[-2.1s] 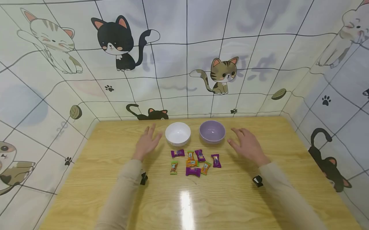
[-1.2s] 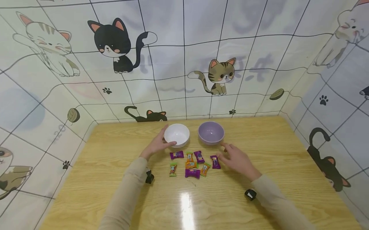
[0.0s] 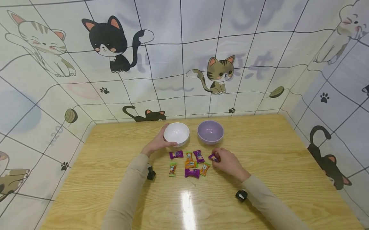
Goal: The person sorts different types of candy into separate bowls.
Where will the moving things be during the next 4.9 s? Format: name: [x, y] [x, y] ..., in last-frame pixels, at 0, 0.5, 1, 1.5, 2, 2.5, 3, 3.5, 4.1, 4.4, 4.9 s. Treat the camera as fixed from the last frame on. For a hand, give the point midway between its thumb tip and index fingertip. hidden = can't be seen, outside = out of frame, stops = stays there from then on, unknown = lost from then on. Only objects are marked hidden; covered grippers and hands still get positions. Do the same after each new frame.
purple wrapped candy: [214, 158] [212, 155] [208, 154] [200, 149] [194, 140] [188, 133] [183, 130] [176, 135] stops
right hand: [215, 159] [213, 157] [206, 155] [200, 150] [195, 141] [188, 134] [183, 130] [182, 129] [186, 134] [188, 139] [192, 147]

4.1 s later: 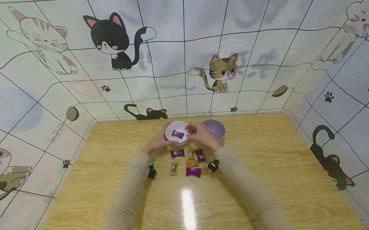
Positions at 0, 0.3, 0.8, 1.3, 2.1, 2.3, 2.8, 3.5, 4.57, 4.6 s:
purple wrapped candy: [200, 155] [200, 155] [200, 155] [200, 155] [199, 154] [198, 154] [199, 154] [198, 154] [186, 141] [186, 140]
right hand: [188, 133] [189, 137] [193, 146] [198, 152] [201, 156] [200, 156] [202, 155] [200, 155] [190, 141] [190, 141]

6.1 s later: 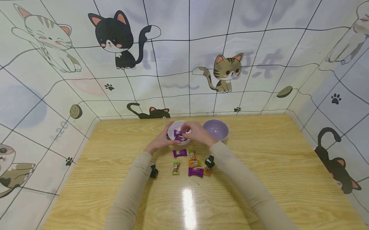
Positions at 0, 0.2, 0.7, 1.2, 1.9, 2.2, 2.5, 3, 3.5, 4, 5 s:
purple wrapped candy: [196, 172] [196, 172] [196, 172] [196, 172] [196, 172] [196, 172] [196, 172] [195, 174] [195, 173] [195, 172] [195, 160]
right hand: [184, 133] [186, 134] [189, 139] [191, 148] [195, 158] [196, 164] [196, 168] [195, 173] [194, 175] [195, 173] [195, 161]

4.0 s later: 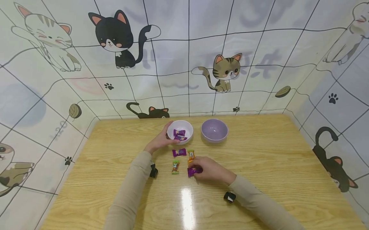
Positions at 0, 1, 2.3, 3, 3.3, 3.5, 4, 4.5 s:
purple wrapped candy: [194, 171] [194, 160] [185, 135] [180, 131] [184, 136] stops
right hand: [194, 172] [194, 160] [188, 135] [182, 128] [185, 127] [186, 131] [187, 142] [182, 153]

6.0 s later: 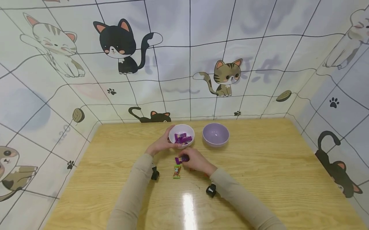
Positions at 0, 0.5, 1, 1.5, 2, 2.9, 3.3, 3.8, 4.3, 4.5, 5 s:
purple wrapped candy: [182, 160] [181, 162] [184, 159] [193, 158] [197, 149] [187, 137] [184, 141] stops
right hand: [183, 161] [184, 163] [185, 161] [195, 160] [198, 150] [191, 138] [188, 136] [195, 142] [200, 153] [203, 158] [208, 169]

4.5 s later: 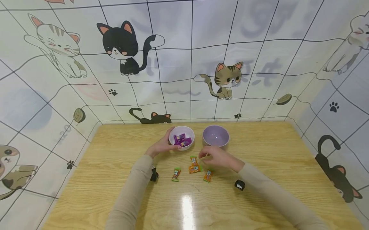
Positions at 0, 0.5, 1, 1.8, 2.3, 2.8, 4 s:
orange and green wrapped candy: [208, 175] [208, 175] [208, 176] [208, 172] [209, 161] [213, 141] [214, 139]
right hand: [203, 160] [208, 171] [210, 177] [210, 173] [211, 162] [215, 144] [222, 131]

